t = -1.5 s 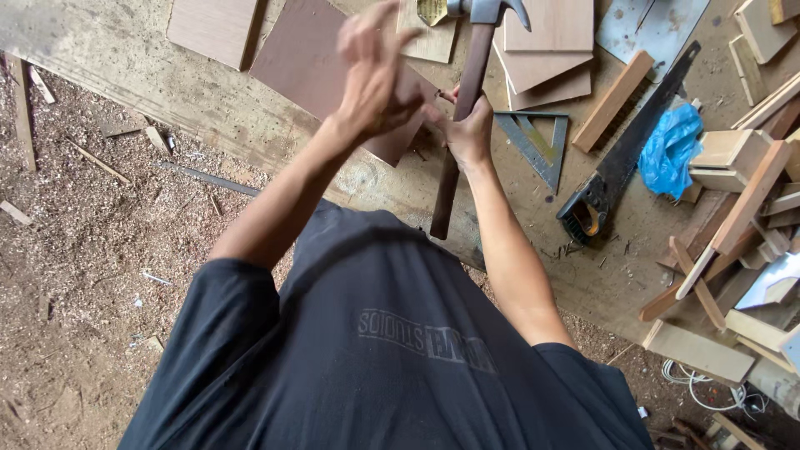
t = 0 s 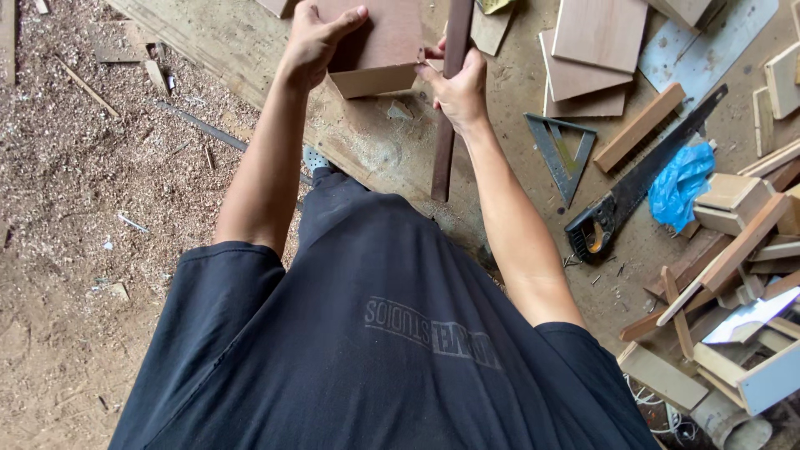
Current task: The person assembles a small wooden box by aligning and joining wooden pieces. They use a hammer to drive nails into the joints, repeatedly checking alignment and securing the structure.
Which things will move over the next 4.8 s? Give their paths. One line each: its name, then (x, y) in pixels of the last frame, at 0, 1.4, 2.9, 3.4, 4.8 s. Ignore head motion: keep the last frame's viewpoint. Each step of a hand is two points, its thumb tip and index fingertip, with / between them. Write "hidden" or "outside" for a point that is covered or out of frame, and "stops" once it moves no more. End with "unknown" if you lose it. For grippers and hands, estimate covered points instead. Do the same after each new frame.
claw hammer with dark wooden handle: (452, 75) (450, 61) (476, 97) (457, 117) (444, 47)
L-shaped plywood box assembly: (375, 40) (377, 30) (371, 16) (377, 12) (376, 19)
left hand: (361, 10)/(358, 1) (373, 14)/outside (382, 24)/(337, 1) (383, 27)/(339, 2) (384, 20)/(338, 6)
right hand: (418, 62)/(437, 50) (417, 68)/(430, 64) (468, 127)/(468, 133) (459, 125)/(461, 137) (408, 63)/(427, 54)

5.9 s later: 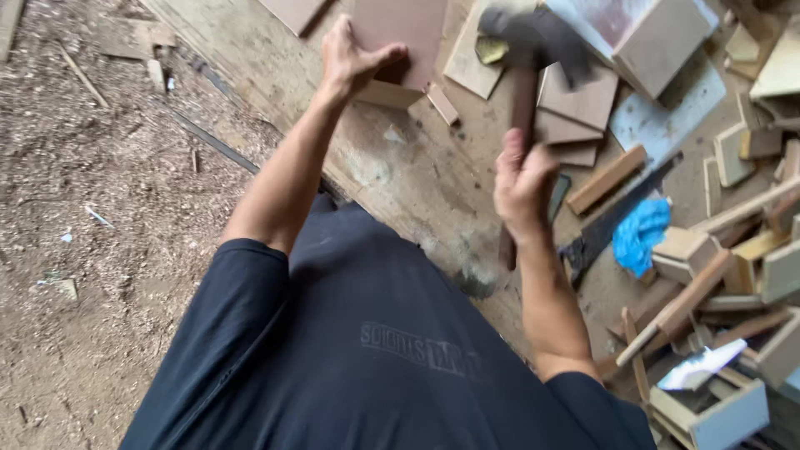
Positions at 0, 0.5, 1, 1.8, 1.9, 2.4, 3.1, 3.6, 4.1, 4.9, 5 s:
claw hammer with dark wooden handle: (522, 115) (530, 102) (549, 102) (470, 127) (488, 109) (499, 168) (487, 203) (485, 212) (487, 216) (481, 219) (477, 219)
L-shaped plywood box assembly: (398, 53) (389, 46) (394, 52) (402, 57) (391, 59) (357, 50) (354, 120) (361, 130) (366, 127) (343, 93) (348, 89)
left hand: (401, 50)/(360, 30) (399, 48)/(359, 30) (402, 46)/(364, 23) (401, 50)/(364, 33) (402, 52)/(366, 36) (384, 76)/(377, 78) (384, 175)/(369, 125) (373, 196)/(379, 115) (369, 181)/(379, 107) (347, 129)/(350, 126) (337, 108)/(335, 124)
right hand: (512, 139)/(501, 154) (512, 144)/(503, 161) (520, 147)/(506, 158) (464, 146)/(465, 160) (481, 139)/(482, 160) (493, 172)/(487, 187) (489, 207)/(481, 219) (489, 216)/(483, 228) (485, 218)/(485, 228) (468, 217)/(469, 235) (469, 220)/(472, 240)

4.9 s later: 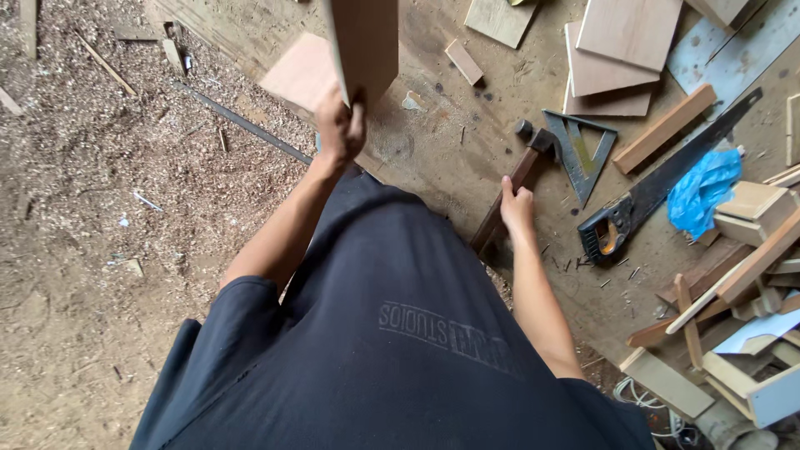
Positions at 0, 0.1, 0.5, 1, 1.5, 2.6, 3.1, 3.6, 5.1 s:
L-shaped plywood box assembly: (350, 53) (356, 46) (397, 64) (426, 113) (416, 89) (414, 102) (401, 86) (399, 90) (387, 103)
left hand: (359, 93)/(361, 89) (345, 71)/(346, 88) (351, 49)/(370, 47) (381, 53)/(408, 62) (385, 61)/(391, 79) (346, 119)/(305, 94) (342, 114)/(307, 92) (342, 110)/(305, 87) (258, 10)/outside
right hand: (506, 176)/(509, 195) (506, 180)/(511, 201) (480, 113)/(487, 78) (461, 73)/(477, 45) (458, 75)/(467, 44) (445, 109)/(447, 98) (438, 95)/(443, 95) (424, 120)/(423, 133) (388, 136)/(384, 134)

